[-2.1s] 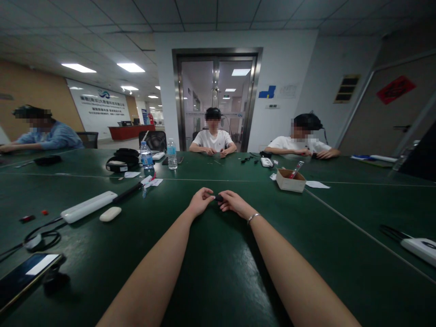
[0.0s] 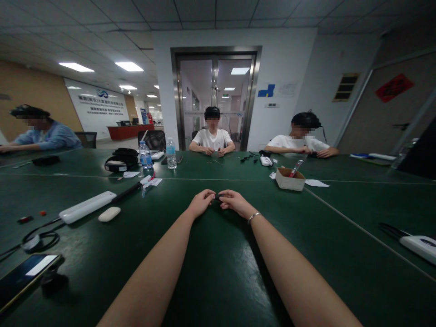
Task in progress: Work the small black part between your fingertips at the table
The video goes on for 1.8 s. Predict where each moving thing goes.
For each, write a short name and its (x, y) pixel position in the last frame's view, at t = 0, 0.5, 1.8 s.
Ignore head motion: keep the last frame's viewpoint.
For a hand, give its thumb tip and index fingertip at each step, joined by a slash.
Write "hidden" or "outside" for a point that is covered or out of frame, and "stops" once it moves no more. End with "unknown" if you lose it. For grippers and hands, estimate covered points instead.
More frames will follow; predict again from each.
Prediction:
right hand: (241, 202)/(240, 198) (240, 203)/(240, 198) (233, 209)/(237, 204)

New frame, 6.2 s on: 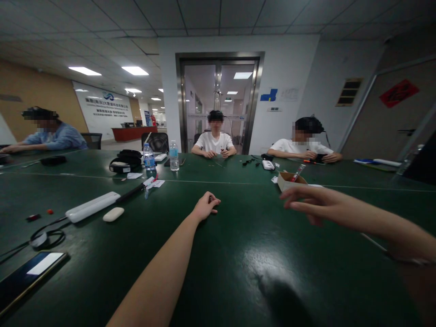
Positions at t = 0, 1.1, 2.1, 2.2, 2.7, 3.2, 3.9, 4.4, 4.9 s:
small black plastic part: (213, 202) (214, 193) (216, 198) (215, 198) (216, 197) (216, 197) (219, 194) stops
left hand: (239, 203)/(236, 203) (232, 192)/(232, 191) (236, 198)/(235, 202) (235, 197)/(234, 203) (233, 194)/(232, 206) (233, 193)/(232, 205) (236, 195)/(234, 195) stops

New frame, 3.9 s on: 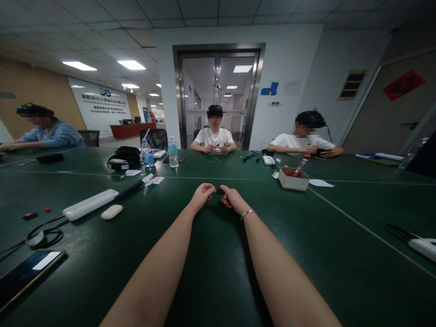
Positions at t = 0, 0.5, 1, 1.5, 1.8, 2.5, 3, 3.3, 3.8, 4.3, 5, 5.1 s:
right hand: (241, 189)/(246, 200) (241, 190)/(245, 201) (240, 190)/(244, 202) (240, 191)/(244, 202) (240, 191)/(244, 202) (240, 191)/(242, 202) (240, 191)/(242, 202) (240, 191)/(242, 202) (239, 193)/(241, 201) (238, 196)/(239, 193) stops

